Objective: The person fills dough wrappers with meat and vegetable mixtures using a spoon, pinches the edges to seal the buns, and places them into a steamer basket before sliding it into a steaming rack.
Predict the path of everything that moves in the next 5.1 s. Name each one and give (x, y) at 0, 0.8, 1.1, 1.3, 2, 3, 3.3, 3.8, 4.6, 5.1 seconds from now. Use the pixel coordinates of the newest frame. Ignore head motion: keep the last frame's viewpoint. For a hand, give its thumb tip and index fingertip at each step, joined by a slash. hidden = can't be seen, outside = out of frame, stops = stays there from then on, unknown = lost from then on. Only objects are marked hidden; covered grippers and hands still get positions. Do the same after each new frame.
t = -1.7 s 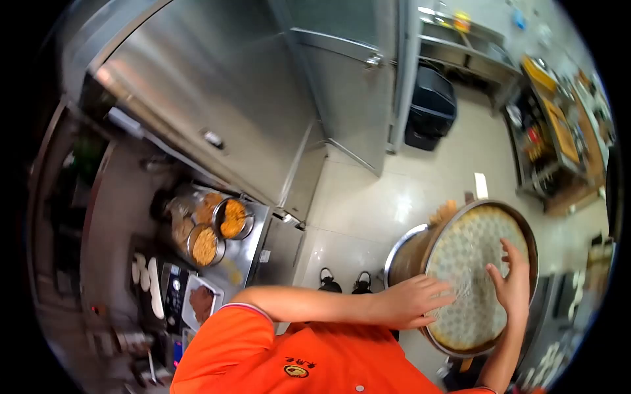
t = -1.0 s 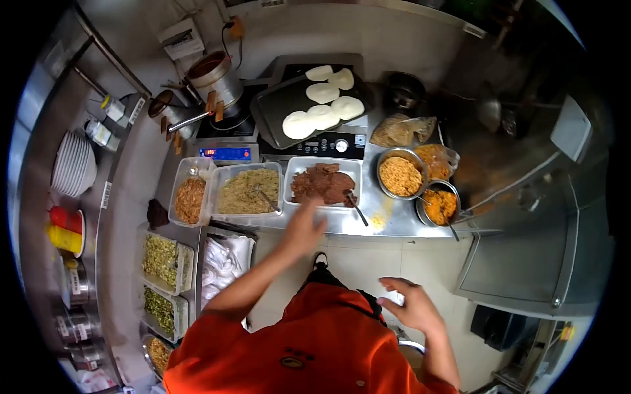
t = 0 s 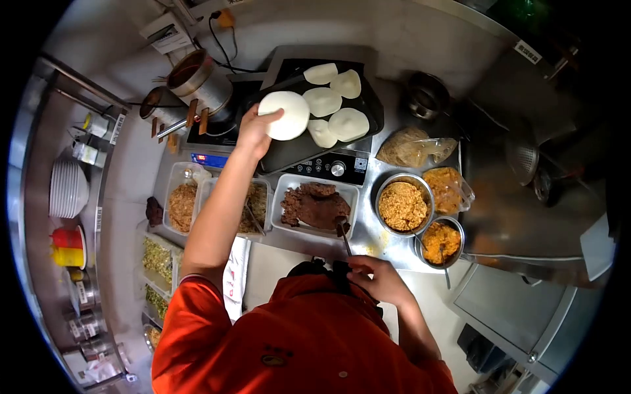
round white dough wrapper: (284, 115) (265, 238) (222, 246) (199, 267) (177, 356) (191, 368) (190, 369) (169, 361) (155, 359) (167, 364)
metal spoon: hidden hidden hidden hidden (147, 355) (157, 349) (160, 347) (140, 360) (144, 363) (139, 359)
left hand: (284, 109)/(281, 102) (257, 223)/(275, 217) (203, 233)/(215, 223) (183, 261)/(191, 250) (168, 358)/(164, 349) (187, 374)/(181, 368) (185, 374)/(180, 368) (164, 366)/(159, 361) (150, 365)/(145, 360) (164, 370)/(157, 365)
right hand: (350, 274)/(350, 258) (270, 260)/(264, 248) (253, 242)/(250, 239) (221, 255)/(219, 253) (158, 331)/(160, 327) (148, 342)/(149, 340) (164, 338)/(166, 337) (145, 351)/(148, 351) (150, 353)/(153, 355) (143, 352)/(147, 352)

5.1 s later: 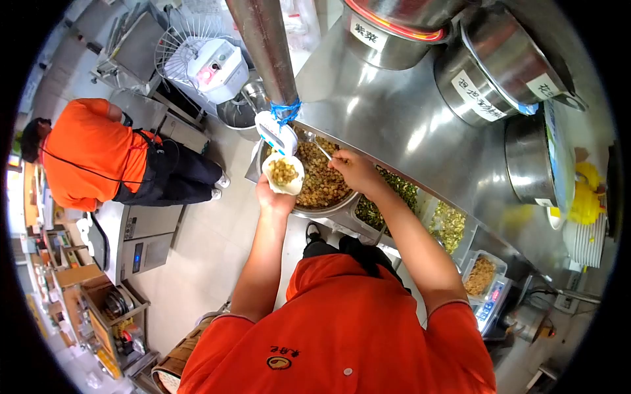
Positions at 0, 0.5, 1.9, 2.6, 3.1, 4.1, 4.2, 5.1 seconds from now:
round white dough wrapper: (284, 173) (275, 188) (304, 165) (298, 168) (285, 176) (292, 173) (283, 175) (296, 229)
metal spoon: (320, 148) hidden (313, 179) (312, 180) (326, 174) (304, 187) (319, 166) (320, 191)
left hand: (270, 165)/(281, 151) (261, 178)/(274, 165) (279, 146)/(300, 139) (282, 153)/(296, 145) (269, 166)/(283, 154) (273, 160)/(288, 150) (265, 164)/(280, 151) (302, 252)/(291, 194)
right hand: (333, 156)/(330, 162) (339, 170)/(340, 171) (332, 188)/(328, 194) (334, 185)/(328, 193) (337, 176)/(340, 179) (331, 190)/(324, 198) (336, 179)/(329, 185) (325, 242)/(320, 212)

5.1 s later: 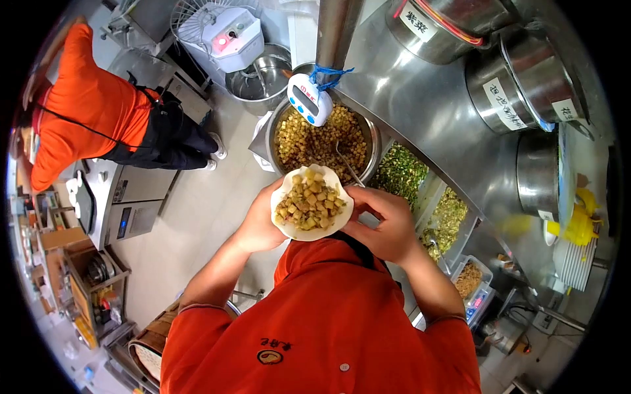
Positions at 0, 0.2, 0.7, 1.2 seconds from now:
round white dough wrapper: (312, 203) (309, 214) (307, 229) (305, 226)
left hand: (314, 229)/(310, 166) (313, 244)/(310, 175) (316, 255)/(321, 197) (318, 249)/(318, 192)
right hand: (341, 220)/(341, 188) (347, 227)/(348, 202) (356, 226)/(355, 210) (359, 233)/(356, 209)

